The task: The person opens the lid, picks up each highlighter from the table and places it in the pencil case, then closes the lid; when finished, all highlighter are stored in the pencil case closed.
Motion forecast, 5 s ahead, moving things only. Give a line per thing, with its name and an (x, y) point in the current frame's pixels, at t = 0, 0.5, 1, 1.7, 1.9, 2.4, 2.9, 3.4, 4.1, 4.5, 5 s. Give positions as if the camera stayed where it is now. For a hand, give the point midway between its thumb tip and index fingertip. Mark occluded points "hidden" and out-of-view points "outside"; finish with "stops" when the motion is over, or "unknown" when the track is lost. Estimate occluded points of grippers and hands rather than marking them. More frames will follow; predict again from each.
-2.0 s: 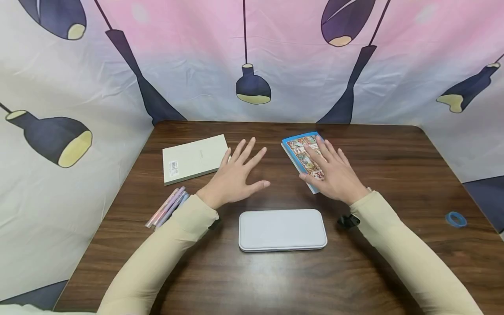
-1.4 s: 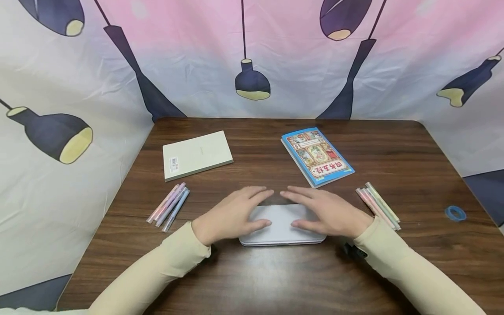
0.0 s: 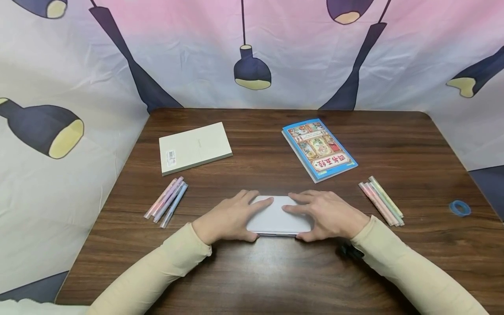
white pencil case: (278, 215) (278, 214) (279, 215) (283, 217) (284, 211) (285, 202) stops
left hand: (258, 218) (259, 217) (259, 217) (246, 207) (242, 205) (246, 208) unknown
right hand: (284, 224) (284, 222) (287, 220) (294, 201) (294, 179) (289, 162) (287, 164) (288, 164) (326, 169) (364, 192) (381, 210)

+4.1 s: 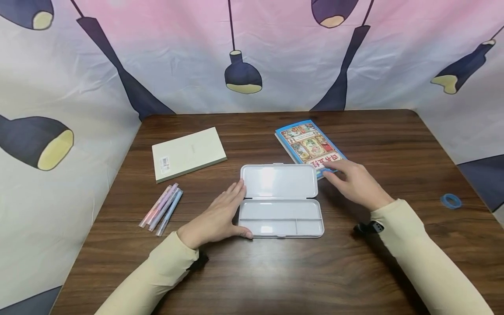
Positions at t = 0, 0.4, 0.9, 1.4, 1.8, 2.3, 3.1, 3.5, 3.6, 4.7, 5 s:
pink highlighter: (369, 201) (369, 201) (369, 201) (370, 203) (369, 202) (369, 202) (363, 198) (340, 189) (332, 190) (266, 210) (264, 208)
right hand: (319, 169) (357, 190) (374, 207) (370, 209) (366, 208) (365, 206) (363, 206) (340, 195) (328, 194) (264, 214) (262, 214)

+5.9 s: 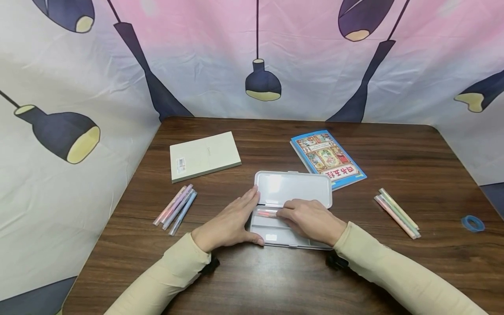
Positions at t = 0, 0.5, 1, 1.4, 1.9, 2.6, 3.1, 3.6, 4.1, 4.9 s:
peach-pink highlighter: (395, 218) (395, 218) (395, 218) (395, 218) (395, 218) (393, 217) (392, 216) (391, 216) (390, 216) (373, 206)
right hand: (274, 220) (276, 220) (307, 211) (362, 210) (394, 219) (390, 222) (389, 221) (389, 220) (388, 220) (373, 213)

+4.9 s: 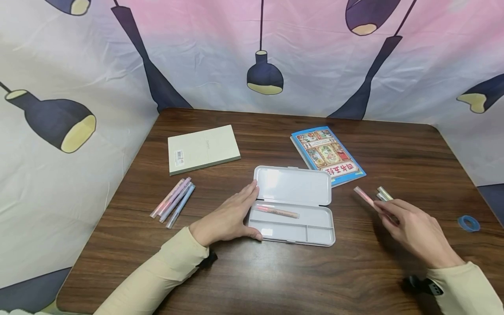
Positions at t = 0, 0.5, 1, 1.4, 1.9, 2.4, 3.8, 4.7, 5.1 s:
peach-pink highlighter: (374, 205) (336, 203) (291, 207) (277, 213) stops
right hand: (372, 211) (329, 204) (291, 211) (274, 217) (271, 218) (270, 217) (279, 213) (364, 206) (389, 210)

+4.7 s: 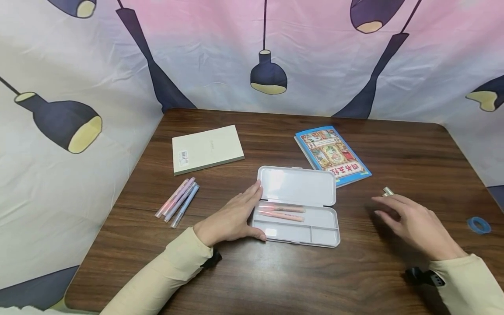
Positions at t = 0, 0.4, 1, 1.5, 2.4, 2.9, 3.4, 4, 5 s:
pale green highlighter: (404, 214) (404, 214) (404, 214) (405, 215) (404, 215) (403, 215) (402, 215) (401, 210) (349, 204)
right hand: (369, 207) (395, 211) (403, 214) (402, 215) (399, 217) (397, 218) (397, 219) (399, 214) (342, 204)

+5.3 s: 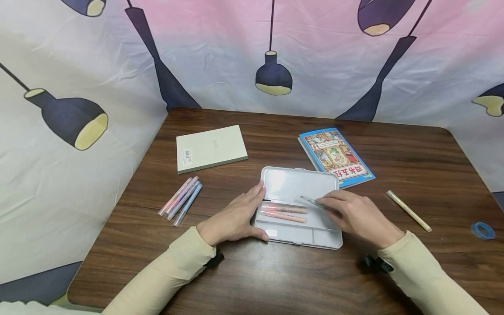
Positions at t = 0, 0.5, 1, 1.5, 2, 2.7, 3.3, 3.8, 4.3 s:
pale green highlighter: (323, 207) (285, 218) (281, 218) stops
right hand: (316, 208) (285, 219) (277, 220) (277, 220) (278, 219) (316, 204) (385, 197) (404, 203) (403, 207)

